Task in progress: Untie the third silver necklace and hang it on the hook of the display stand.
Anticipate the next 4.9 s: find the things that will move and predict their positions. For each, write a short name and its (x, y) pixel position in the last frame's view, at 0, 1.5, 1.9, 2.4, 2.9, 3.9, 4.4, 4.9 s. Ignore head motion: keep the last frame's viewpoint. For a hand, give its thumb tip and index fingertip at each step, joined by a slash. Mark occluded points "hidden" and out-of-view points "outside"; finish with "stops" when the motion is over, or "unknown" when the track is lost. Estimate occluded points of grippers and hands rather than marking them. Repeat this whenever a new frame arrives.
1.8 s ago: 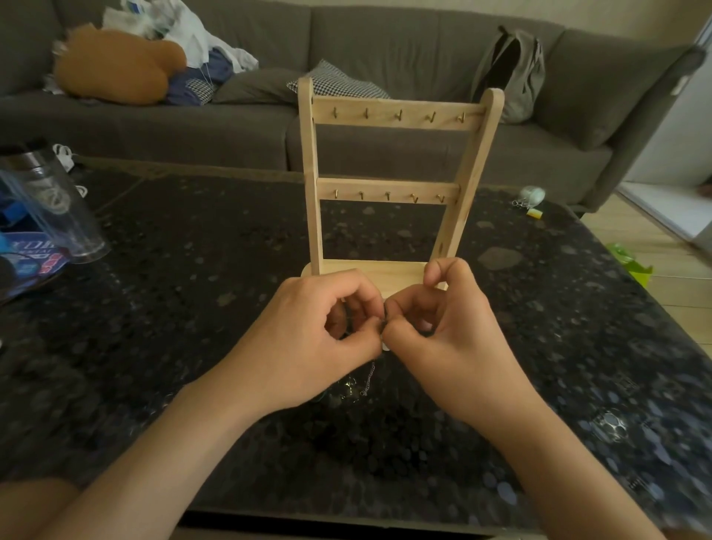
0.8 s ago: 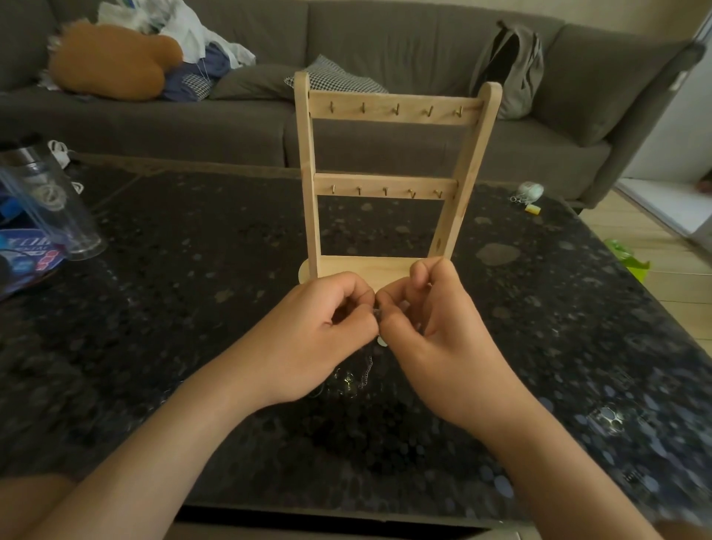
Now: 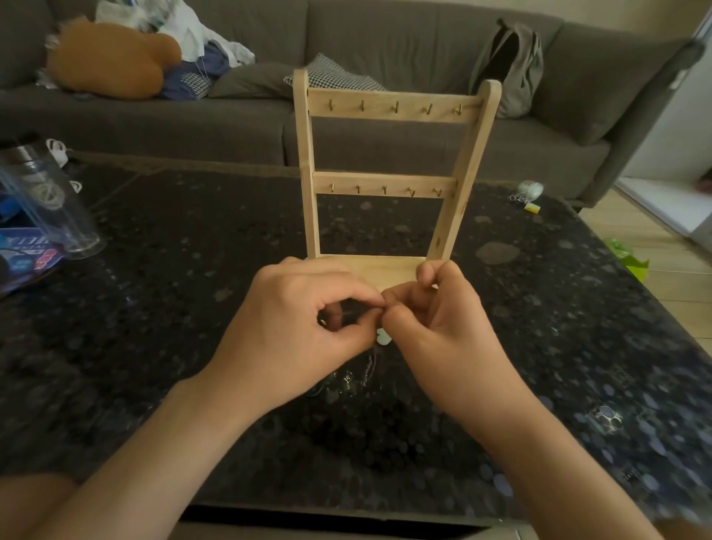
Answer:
thin silver necklace with pendant: (374, 350) (369, 350) (367, 353) (372, 357) (366, 364) (365, 352) (362, 348) (362, 337)
left hand: (381, 314)/(384, 302) (374, 307)/(378, 290) (368, 318)/(375, 309) (372, 330)/(375, 317) (376, 318)/(372, 321) (372, 317)/(378, 317) (360, 308)/(364, 316) (355, 292)/(362, 315)
right hand: (389, 310)/(406, 290) (385, 312)/(398, 284) (381, 311)/(397, 287) (382, 317)/(397, 296) (380, 312)/(394, 293) (381, 314)/(396, 296) (375, 316)/(386, 311) (379, 313)/(392, 305)

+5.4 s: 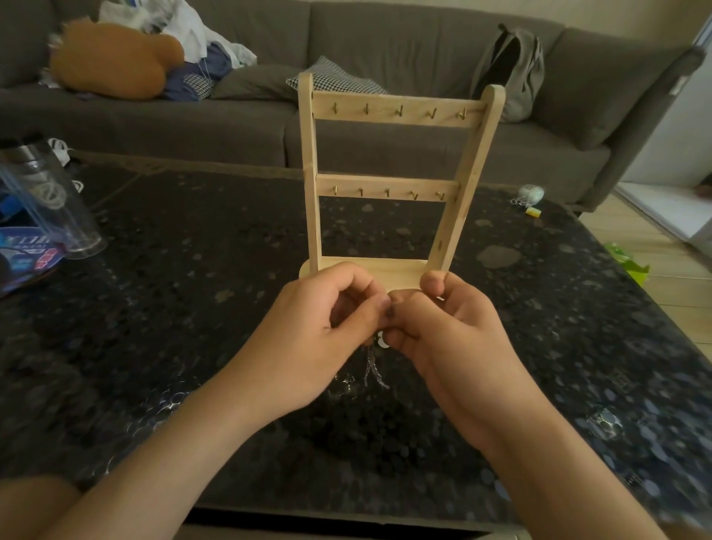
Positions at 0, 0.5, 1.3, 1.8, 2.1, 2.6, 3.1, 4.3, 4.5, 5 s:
thin silver necklace with pendant: (373, 352) (368, 349) (369, 310) (365, 306) (357, 311) (337, 316) (343, 315) (354, 312) (355, 312) (364, 318)
left hand: (387, 300)/(391, 307) (364, 288)/(376, 311) (334, 259)/(328, 259) (348, 278)/(360, 239) (348, 278)/(368, 235) (323, 292)/(338, 259) (343, 265)/(354, 284) (356, 264)/(372, 306) (357, 267)/(369, 307) (345, 296)/(374, 324)
right hand: (394, 305)/(415, 295) (385, 309)/(399, 299) (404, 292)/(403, 294) (402, 293)/(405, 292) (372, 318)/(377, 280) (372, 332)/(358, 319) (363, 317)/(357, 310) (369, 314)/(364, 324) (369, 313)/(362, 318) (385, 313)/(380, 323)

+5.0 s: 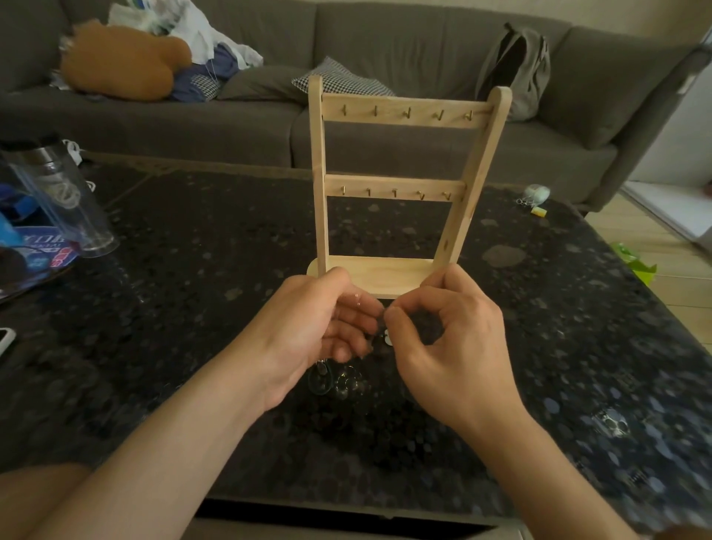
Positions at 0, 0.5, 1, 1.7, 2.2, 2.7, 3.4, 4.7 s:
thin silver necklace with pendant: (373, 315) (379, 312) (382, 306) (377, 304) (388, 305) (393, 305) (369, 352) (364, 359)
left hand: (354, 294)/(382, 321) (371, 304)/(377, 306) (374, 301)/(382, 303) (348, 272)/(357, 277) (355, 272)/(346, 275) (385, 311)/(381, 270) (339, 306)/(297, 248) (291, 314)/(292, 271)
right hand: (393, 311)/(388, 320) (394, 309)/(394, 314) (386, 308)/(385, 308) (401, 311)/(405, 334) (402, 310)/(407, 334) (408, 305)/(402, 322) (428, 310)/(427, 309) (484, 298)/(481, 292)

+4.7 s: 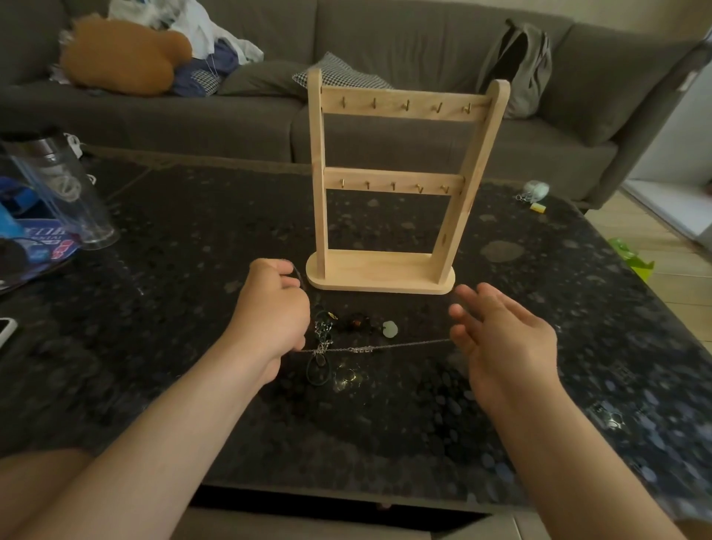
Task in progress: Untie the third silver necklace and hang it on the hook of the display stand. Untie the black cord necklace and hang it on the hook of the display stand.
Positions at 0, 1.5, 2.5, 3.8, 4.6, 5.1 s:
thin silver necklace with pendant: (362, 350) (380, 382) (381, 404) (369, 406) (389, 346) (374, 359)
left hand: (291, 306)/(291, 263) (355, 296)/(375, 288) (325, 422)/(315, 397) (387, 396)/(376, 367) (392, 326)/(398, 337) (374, 317)/(378, 324)
right hand: (481, 290)/(478, 284) (407, 330)/(399, 326) (398, 399)/(407, 392) (381, 365)/(376, 371) (403, 325)/(403, 327) (394, 329)/(395, 309)

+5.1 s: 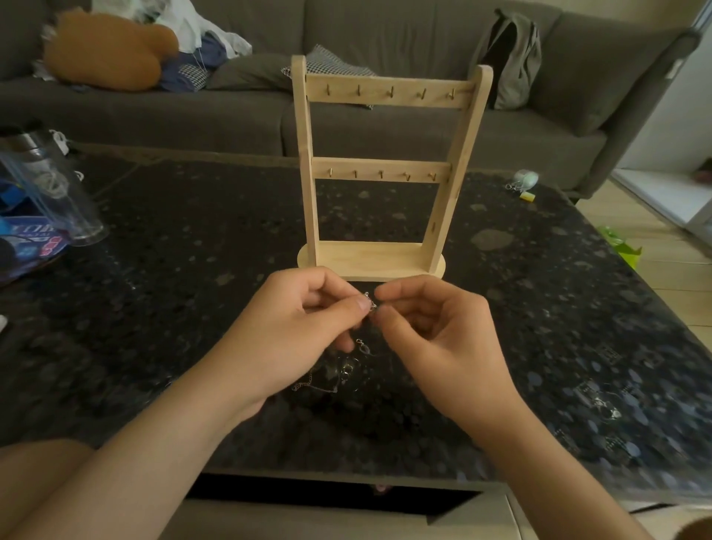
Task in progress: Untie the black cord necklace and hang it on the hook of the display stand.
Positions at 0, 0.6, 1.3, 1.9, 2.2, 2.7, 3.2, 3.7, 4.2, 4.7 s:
thin silver necklace with pendant: (363, 343) (361, 352) (360, 357) (362, 355) (361, 355) (356, 344) (361, 332) (366, 325) (366, 315) (373, 315)
left hand: (362, 302)/(366, 309) (360, 313)/(369, 328) (363, 320)/(366, 336) (371, 314)/(376, 324) (372, 317)/(376, 320) (355, 307)/(365, 318) (350, 320)/(360, 313) (365, 299)/(369, 307) (343, 279)/(370, 293) (366, 301)/(372, 301)
right hand: (382, 313)/(382, 294) (374, 319)/(387, 296) (372, 331)/(389, 303) (376, 323)/(405, 298) (373, 323)/(390, 305) (350, 326)/(362, 310) (371, 311)/(367, 313) (381, 303)/(374, 309) (387, 299)/(381, 317) (385, 299)/(376, 315)

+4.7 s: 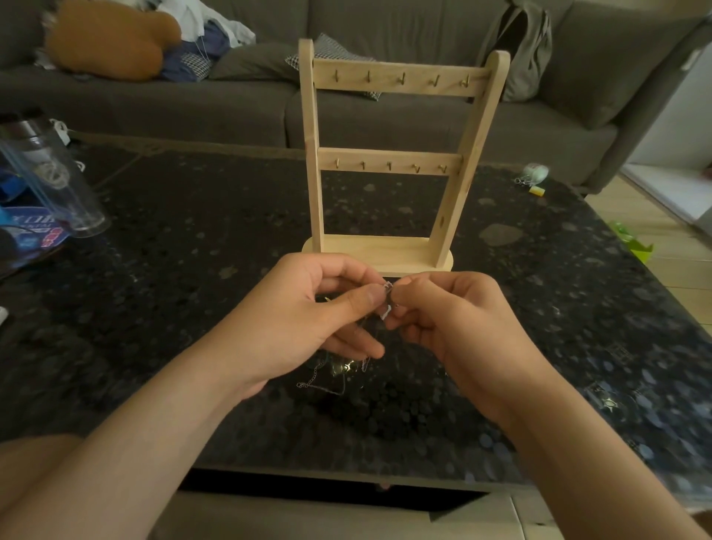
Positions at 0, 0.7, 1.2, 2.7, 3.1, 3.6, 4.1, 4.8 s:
thin silver necklace with pendant: (382, 312) (375, 319) (377, 314) (373, 283) (374, 295) (362, 302) (350, 344) (345, 336)
left hand: (375, 297)/(381, 297) (372, 297)/(380, 298) (373, 292)/(380, 304) (328, 289)/(340, 258) (318, 253)/(320, 281) (350, 301)/(371, 257) (353, 292)/(356, 298) (378, 261)/(375, 261)
right hand: (394, 295)/(385, 312) (401, 298)/(394, 322) (400, 288)/(389, 306) (470, 265)/(459, 256) (484, 290)/(465, 269) (459, 310)/(468, 299) (402, 293)/(407, 302) (413, 275)/(405, 265)

